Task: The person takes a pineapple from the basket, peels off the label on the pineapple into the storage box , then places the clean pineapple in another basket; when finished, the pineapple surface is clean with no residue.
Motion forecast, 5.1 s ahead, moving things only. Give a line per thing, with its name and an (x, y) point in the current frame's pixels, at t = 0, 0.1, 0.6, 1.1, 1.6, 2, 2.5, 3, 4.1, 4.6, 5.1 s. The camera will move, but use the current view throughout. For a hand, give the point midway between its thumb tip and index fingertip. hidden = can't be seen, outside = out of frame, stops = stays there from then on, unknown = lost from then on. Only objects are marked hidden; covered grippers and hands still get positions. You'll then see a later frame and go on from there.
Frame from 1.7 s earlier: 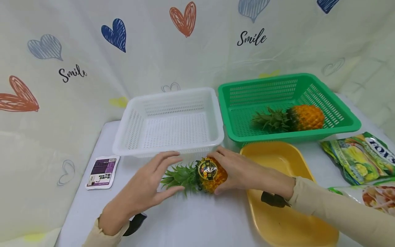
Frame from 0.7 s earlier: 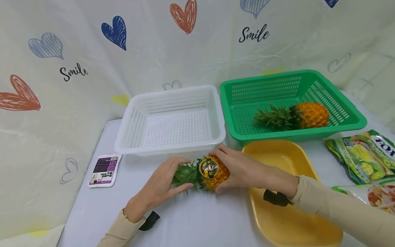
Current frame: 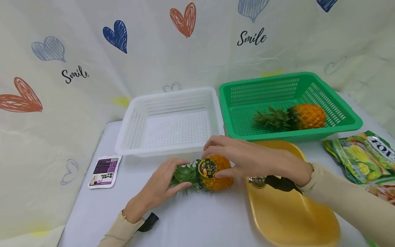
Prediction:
round black and gold label: (207, 168) (207, 168) (206, 168) (206, 168) (209, 170) (210, 169) (240, 167) (288, 159) (282, 176) stops
right hand: (215, 169) (212, 171) (207, 173) (208, 174) (207, 170) (212, 172) (246, 167) (286, 157) (282, 168) (281, 168) unknown

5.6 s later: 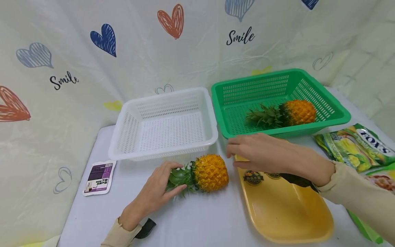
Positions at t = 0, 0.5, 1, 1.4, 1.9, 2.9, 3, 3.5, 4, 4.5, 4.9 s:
pineapple with green crown: (199, 175) (198, 177) (197, 177) (197, 177) (197, 177) (223, 142) (233, 130) (262, 86) (266, 79) (267, 84) (268, 89)
left hand: (189, 176) (189, 180) (189, 179) (189, 179) (189, 179) (172, 154) (175, 152) (228, 158) (238, 140) (237, 127) (236, 125)
right hand: (239, 165) (208, 176) (206, 179) (205, 179) (206, 181) (235, 147) (246, 135) (279, 93) (281, 83) (282, 87) (282, 90)

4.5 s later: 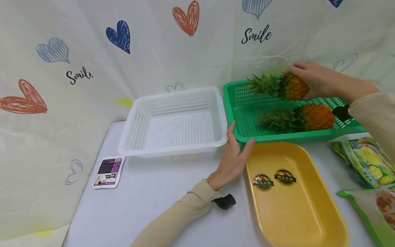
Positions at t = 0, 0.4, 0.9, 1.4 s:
pineapple with green crown: (283, 86) (284, 90) (282, 95) (282, 97)
right hand: (299, 89) (299, 92) (295, 97) (294, 97)

